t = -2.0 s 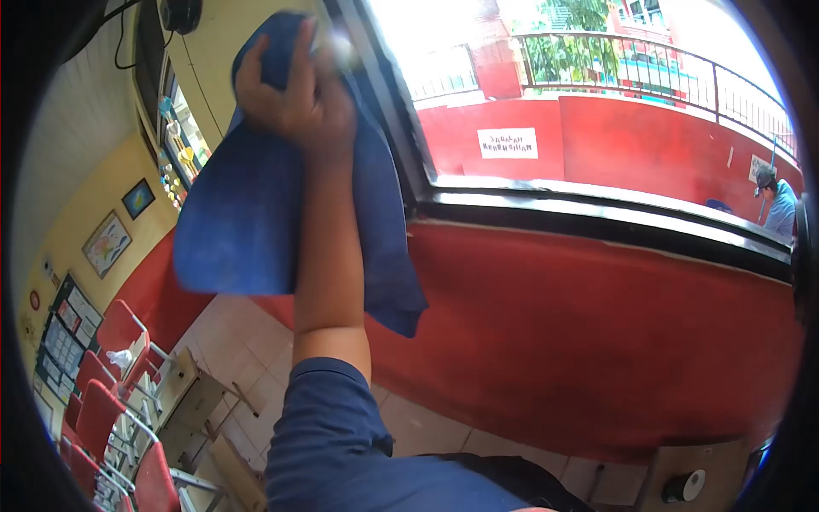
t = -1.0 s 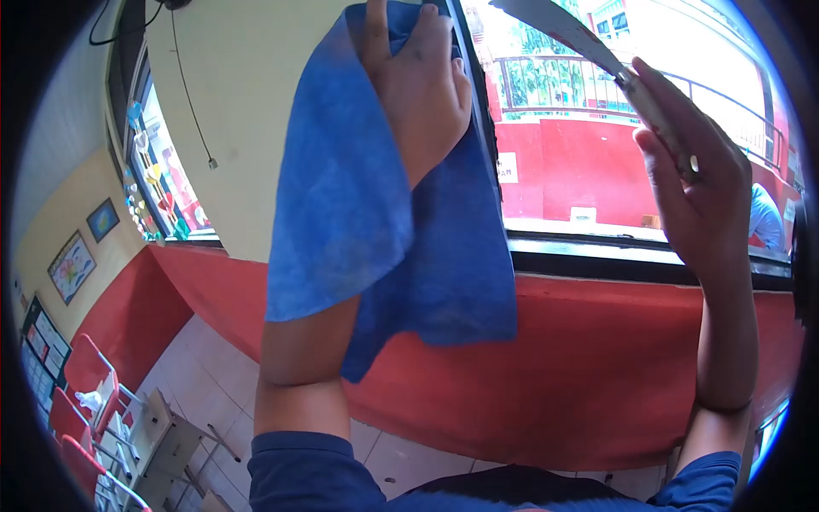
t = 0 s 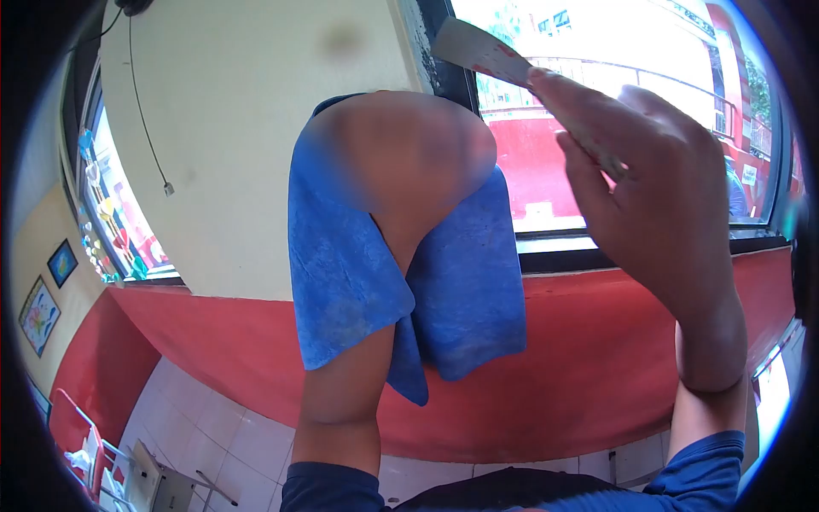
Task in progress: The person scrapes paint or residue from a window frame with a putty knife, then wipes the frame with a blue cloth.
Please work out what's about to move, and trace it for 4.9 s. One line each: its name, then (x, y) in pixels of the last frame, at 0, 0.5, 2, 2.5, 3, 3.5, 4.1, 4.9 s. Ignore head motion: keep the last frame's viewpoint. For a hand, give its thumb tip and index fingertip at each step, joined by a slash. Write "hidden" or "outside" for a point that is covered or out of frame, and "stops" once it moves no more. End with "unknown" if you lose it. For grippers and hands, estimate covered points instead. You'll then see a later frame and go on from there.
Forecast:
blue cloth: (371, 262) (369, 262) (360, 255) (356, 254) (357, 251) (361, 254) (360, 250) (364, 247)
metal putty knife: (527, 77) (495, 100) (520, 46) (475, 25) (469, 26) (459, 15) (454, 1) outside
right hand: (580, 137)/(542, 75) (545, 176)/(513, 106) (607, 79)/(545, 45) (581, 23)/(520, 0) (599, 15)/(522, 2) (610, 1)/outside outside outside

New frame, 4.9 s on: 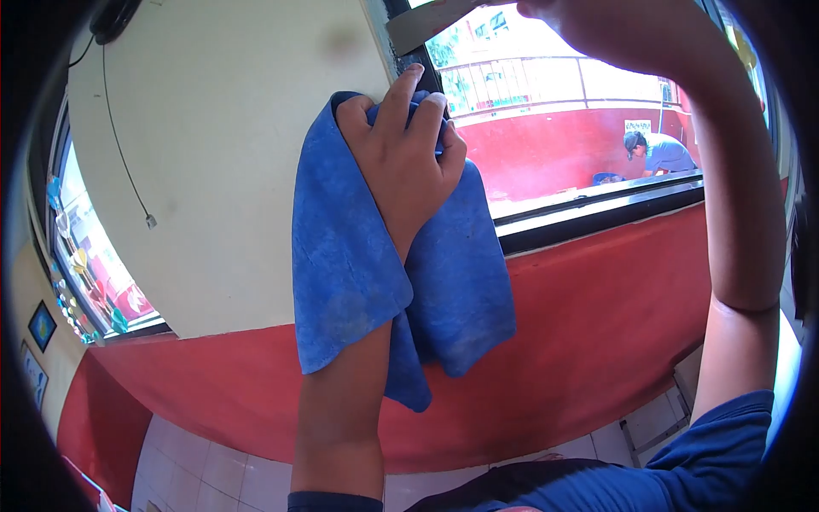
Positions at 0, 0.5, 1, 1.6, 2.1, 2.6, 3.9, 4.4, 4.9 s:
blue cloth: (371, 250) (371, 250) (369, 247) (371, 250) (373, 248) (373, 249) (434, 249) (432, 274) (412, 249)
metal putty knife: (454, 10) (451, 3) (456, 1) (460, 21) (465, 21) (456, 27) (631, 193) (604, 226) (599, 246)
left hand: (440, 124)/(430, 104) (439, 122)/(427, 105) (437, 121)/(426, 104) (438, 122)/(429, 107) (437, 122)/(428, 106) (438, 124)/(429, 109) (416, 84)/(417, 81) (427, 122)/(432, 113) (412, 67)/(417, 62)
right hand: (586, 9)/outside outside (559, 3)/outside (571, 25)/(484, 10) (559, 19)/(493, 8) (556, 27)/(495, 13) (664, 208)/(655, 188) (635, 233)/(628, 219) (627, 249)/(621, 236)

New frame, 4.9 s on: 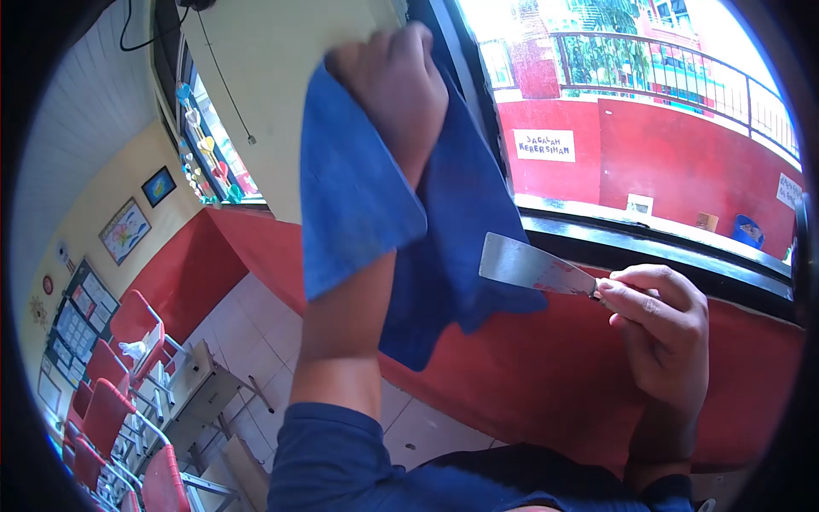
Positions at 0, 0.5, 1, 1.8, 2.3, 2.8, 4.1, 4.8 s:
blue cloth: (386, 205) (374, 266) (397, 247) stops
metal putty knife: (576, 282) (553, 116) (439, 22) outside outside outside (381, 10) (370, 9)
left hand: (416, 43)/(419, 38) (423, 146)/(427, 137) (460, 146)/(454, 145) (456, 148)/(452, 146) (453, 149)/(448, 147) stops
right hand: (621, 307)/(605, 285) (617, 166)/(584, 122) (496, 4)/(466, 6) outside outside outside (442, 12)/(457, 13) outside/(424, 8)

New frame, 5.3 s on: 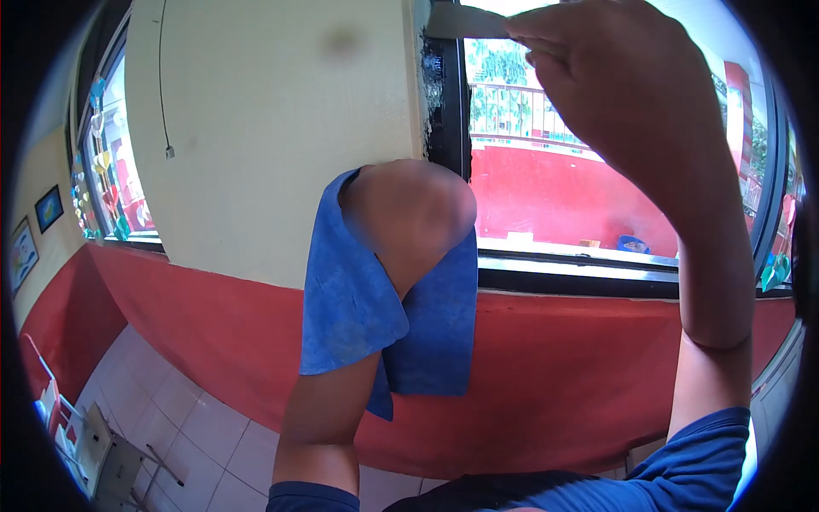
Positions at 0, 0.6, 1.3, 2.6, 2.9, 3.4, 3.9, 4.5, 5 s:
blue cloth: (374, 291) (374, 290) (373, 288) (372, 288) (373, 289) (374, 287) (371, 287) (368, 287) (432, 281)
metal putty knife: (496, 26) (485, 22) (497, 22) (503, 80) (511, 63) (522, 36) (482, 15) (468, 0) hidden
right hand: (570, 47)/(559, 52) (556, 45)/(535, 41) (565, 52)/(510, 30) (563, 83)/(532, 67) (561, 95)/(528, 79) (578, 57)/(552, 44) (571, 12)/(563, 20) outside/(560, 9) (586, 223)/(569, 194)

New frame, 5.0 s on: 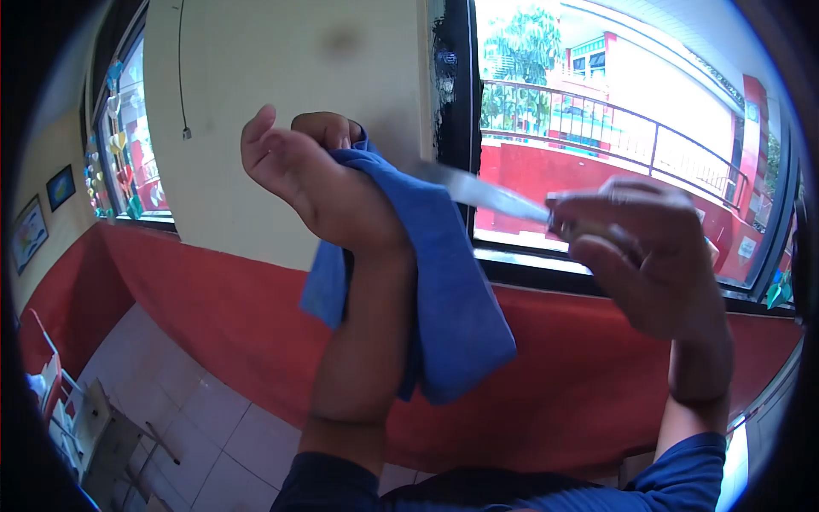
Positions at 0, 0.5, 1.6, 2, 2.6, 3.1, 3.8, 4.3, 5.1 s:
blue cloth: (442, 269) (364, 285) (379, 212) (382, 211) (382, 213) stops
metal putty knife: hidden hidden (518, 29) (519, 29) (518, 22) (494, 11) (483, 2) outside (504, 7)
left hand: (266, 124)/(272, 110) (242, 145)/(255, 120) (472, 78)/(468, 43) (468, 81)/(465, 42) (472, 81)/(464, 41) (476, 82)/(461, 38) (478, 95)/(463, 36) stops
right hand: (595, 222)/(580, 191) (601, 244)/(587, 216) (572, 52)/(518, 22) (573, 54)/(545, 35) (584, 38)/(538, 28) (574, 7)/(583, 22) outside outside (589, 11)/(603, 31)

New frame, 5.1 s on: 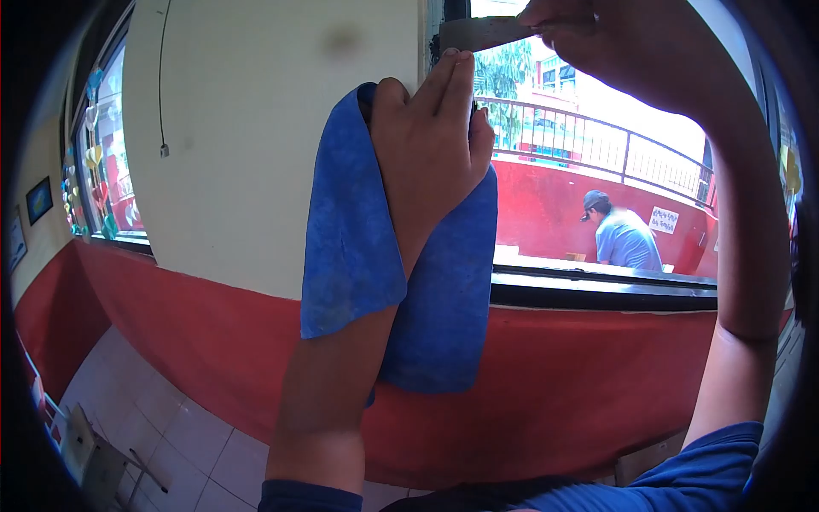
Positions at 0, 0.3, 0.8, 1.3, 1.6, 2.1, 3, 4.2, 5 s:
blue cloth: (374, 243) (374, 241) (372, 242) (369, 243) (370, 243) (368, 246) (367, 246) (366, 246) (411, 165)
metal putty knife: (514, 28) (516, 31) (502, 29) (501, 33) (506, 34) (496, 34) (504, 7) (513, 9) (631, 365)
left hand: (473, 110)/(461, 58) (471, 110)/(459, 59) (471, 107)/(457, 61) (469, 107)/(456, 62) (469, 106)/(453, 63) (469, 109)/(452, 61) (468, 109)/(454, 62) (467, 108)/(454, 65) outside
right hand: (599, 37)/(609, 57) (586, 42)/(602, 62) (573, 23)/(582, 52) (571, 43)/(575, 64) (569, 37)/(577, 56) (560, 34)/(572, 57) (577, 12)/(546, 4) (573, 18)/(556, 11) (643, 373)/(653, 369)

